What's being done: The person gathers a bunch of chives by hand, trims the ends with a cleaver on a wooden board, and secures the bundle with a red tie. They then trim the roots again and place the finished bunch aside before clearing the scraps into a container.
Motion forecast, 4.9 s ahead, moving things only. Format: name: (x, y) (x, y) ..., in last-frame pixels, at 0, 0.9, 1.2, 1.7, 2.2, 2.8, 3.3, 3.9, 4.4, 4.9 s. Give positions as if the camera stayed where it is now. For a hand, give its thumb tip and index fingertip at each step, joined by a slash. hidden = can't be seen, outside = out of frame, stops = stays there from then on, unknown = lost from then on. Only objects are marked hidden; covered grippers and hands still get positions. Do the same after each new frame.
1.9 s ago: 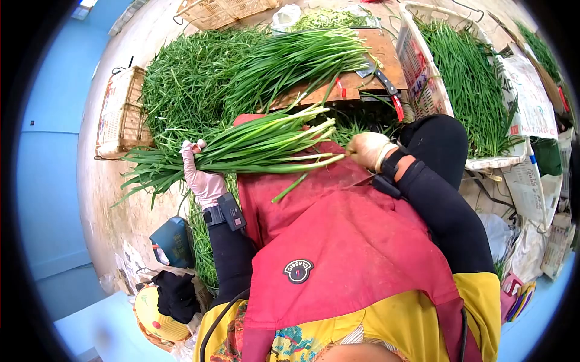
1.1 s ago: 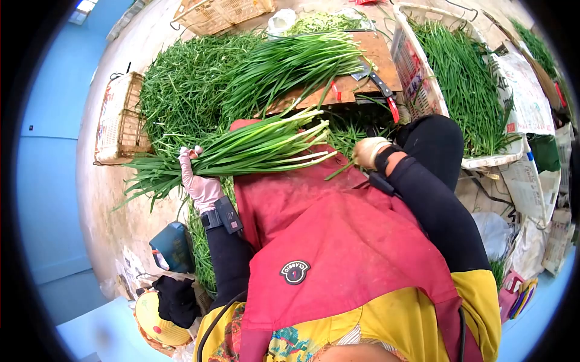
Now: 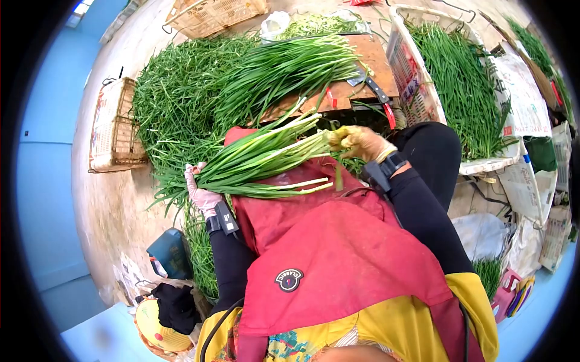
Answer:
handful of green chives: (254, 160) (253, 162) (263, 162) (260, 160) (253, 161) (237, 119) (288, 205) (281, 191) (288, 188) (294, 192)
left hand: (184, 171)/(191, 167) (183, 168)/(192, 169) (192, 164)/(195, 158) (184, 162)/(194, 164) (171, 159)/(181, 161) (191, 109)/(195, 104) (276, 281)/(296, 268) (264, 158)/(258, 138) (298, 159)/(294, 129) (296, 181)/(300, 158)
right hand: (345, 138)/(330, 132) (359, 112)/(353, 119) (312, 136)/(302, 127) (345, 120)/(334, 116) (353, 104)/(350, 100) (344, 138)/(321, 142) (331, 133)/(312, 138) (314, 114)/(303, 114) (302, 119)/(294, 110) (324, 127)/(311, 107)

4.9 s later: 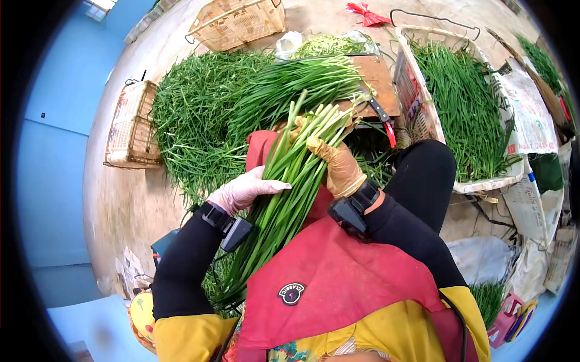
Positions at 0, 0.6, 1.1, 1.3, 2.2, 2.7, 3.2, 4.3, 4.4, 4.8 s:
handful of green chives: (283, 195) (282, 195) (285, 187) (288, 189) (283, 192) (289, 195) (293, 191) (297, 191) stops
left hand: (286, 185)/(294, 166) (272, 187)/(294, 187) (268, 185)/(301, 188) (270, 200)/(293, 193) (265, 205)/(293, 191) (280, 213)/(287, 194) (287, 210)/(294, 191) (295, 215)/(300, 192) (294, 215)/(299, 192) (299, 217)/(302, 191)
right hand: (310, 138)/(302, 120) (301, 187)/(293, 172) (340, 138)/(325, 132) (331, 157)/(324, 141) (393, 135)/(392, 111) (321, 170)/(320, 168) (330, 148)/(328, 138) (352, 133)/(350, 137) (375, 127)/(374, 129) (327, 162)/(328, 147)

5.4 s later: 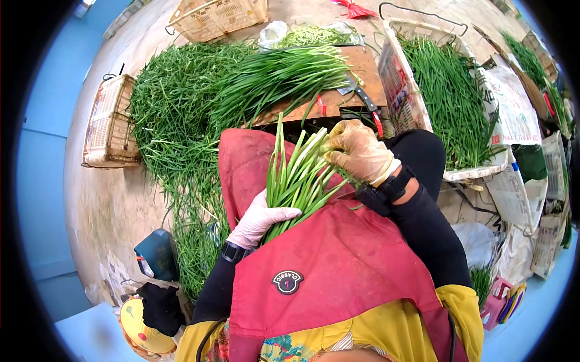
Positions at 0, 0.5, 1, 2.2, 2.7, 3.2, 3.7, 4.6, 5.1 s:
handful of green chives: (295, 185) (297, 185) (301, 186) (297, 194) (299, 190) (295, 191) (302, 191) (303, 197) (303, 198)
right hand: (331, 155)/(328, 145) (353, 131)/(356, 128) (329, 144)/(330, 122) (337, 127)/(323, 109) (362, 143)/(351, 124) (385, 127)/(378, 131) (334, 169)/(309, 140) (315, 157)/(305, 134) (319, 157)/(308, 136)

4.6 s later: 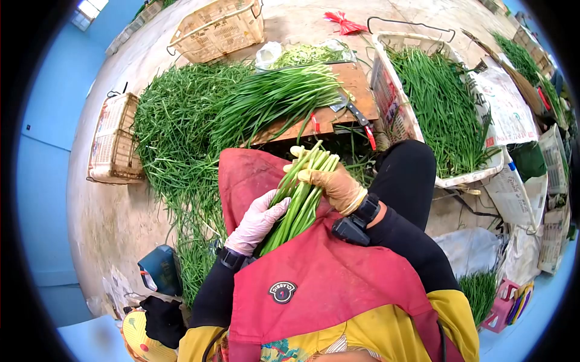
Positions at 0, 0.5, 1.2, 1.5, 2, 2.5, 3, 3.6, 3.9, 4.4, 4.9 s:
handful of green chives: (295, 208) (296, 209) (313, 193) (350, 174) (368, 150) (390, 121) (348, 111) (280, 55) (290, 69) (291, 72) hidden
large bunch of green chives: (275, 95) (275, 95) (275, 95) (275, 95) (275, 95) (275, 95) (275, 95) (275, 95) (275, 95) (285, 79) (267, 77)
red tie: (314, 124) (314, 124) (314, 124) (314, 124) (314, 124) (314, 124) (314, 124) (314, 124) (314, 124) (314, 124) (308, 85)
left hand: (287, 198)/(293, 191) (280, 201)/(288, 193) (289, 207)/(296, 192) (291, 209)/(297, 195) (275, 188)/(274, 169) (286, 161)/(277, 131) (349, 143)/(317, 77) (272, 60)/(279, 45) (298, 79)/(293, 59) (300, 85)/(293, 58) (304, 84)/(294, 64)
right hand: (303, 170)/(295, 150) (307, 171)/(298, 152) (348, 140)/(339, 134) (426, 109)/(425, 98) (431, 101)/(430, 94) (403, 85)/(402, 78) (359, 76)/(356, 63) (353, 39)/(348, 36) (336, 69)/(332, 61) (314, 122)/(312, 118) (305, 73)/(301, 72)

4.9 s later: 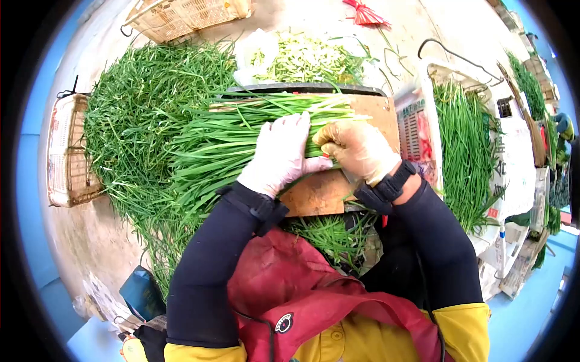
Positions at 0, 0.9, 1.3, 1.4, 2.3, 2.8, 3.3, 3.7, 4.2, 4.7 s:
large bunch of green chives: (258, 147) (254, 145) (253, 145) (253, 144) (277, 154) (285, 151) (286, 149) (270, 152) (267, 158) (270, 157)
red tie: (325, 157) (323, 146) (324, 145) (325, 143) (314, 140) (306, 138) (300, 136) (309, 137) (311, 145) (317, 159)
left hand: (322, 162)/(308, 112) (326, 144)/(298, 105) (324, 145)/(295, 104) (325, 146)/(295, 105) (321, 153)/(312, 132) (317, 160)/(317, 128) (316, 171)/(315, 125) (312, 168)/(310, 129) (320, 171)/(307, 139) (331, 172)/(312, 134)
right hand: (329, 148)/(322, 140) (309, 109)/(311, 110) (299, 98)/(298, 95) (305, 96)/(305, 94) (321, 151)/(319, 148) (318, 167)/(316, 159) (320, 175)/(324, 170) (322, 167)/(320, 162) (314, 154)/(316, 150) (346, 123)/(349, 106)

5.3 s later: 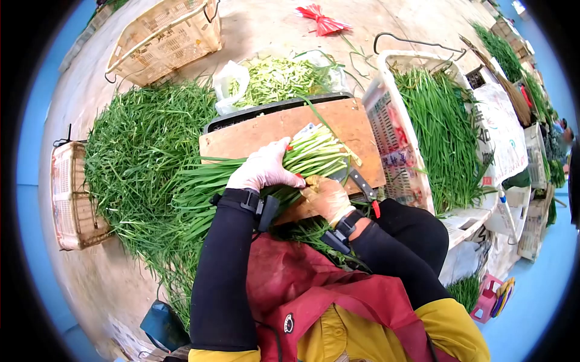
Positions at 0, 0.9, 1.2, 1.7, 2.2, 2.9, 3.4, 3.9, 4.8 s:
large bunch of green chives: (258, 174) (249, 187) (243, 189) (251, 182) (252, 180) (249, 184) (248, 192) (256, 181) (258, 188)
cleaver with black and red handle: (351, 173) (351, 173) (351, 173) (351, 173) (340, 167) (345, 141) (330, 147) (342, 156) (342, 156)
red tie: (292, 163) (295, 155) (295, 156) (284, 167) (280, 163) (277, 173) (277, 177) (269, 176) (277, 179)
left hand: (300, 180)/(287, 138) (302, 173)/(290, 150) (299, 169)/(287, 154) (292, 170)/(282, 149) (298, 170)/(281, 156) (295, 186)/(274, 162) (292, 187)/(271, 162) (286, 175)/(276, 160) (278, 181)/(276, 176)
right hand: (304, 189)/(304, 180) (292, 160)/(294, 153) (293, 158)/(292, 159) (285, 168)/(284, 163) (354, 180)/(359, 166) (355, 167)/(353, 158) (342, 172)/(341, 154) (284, 176)/(285, 176) (281, 181)/(282, 180)

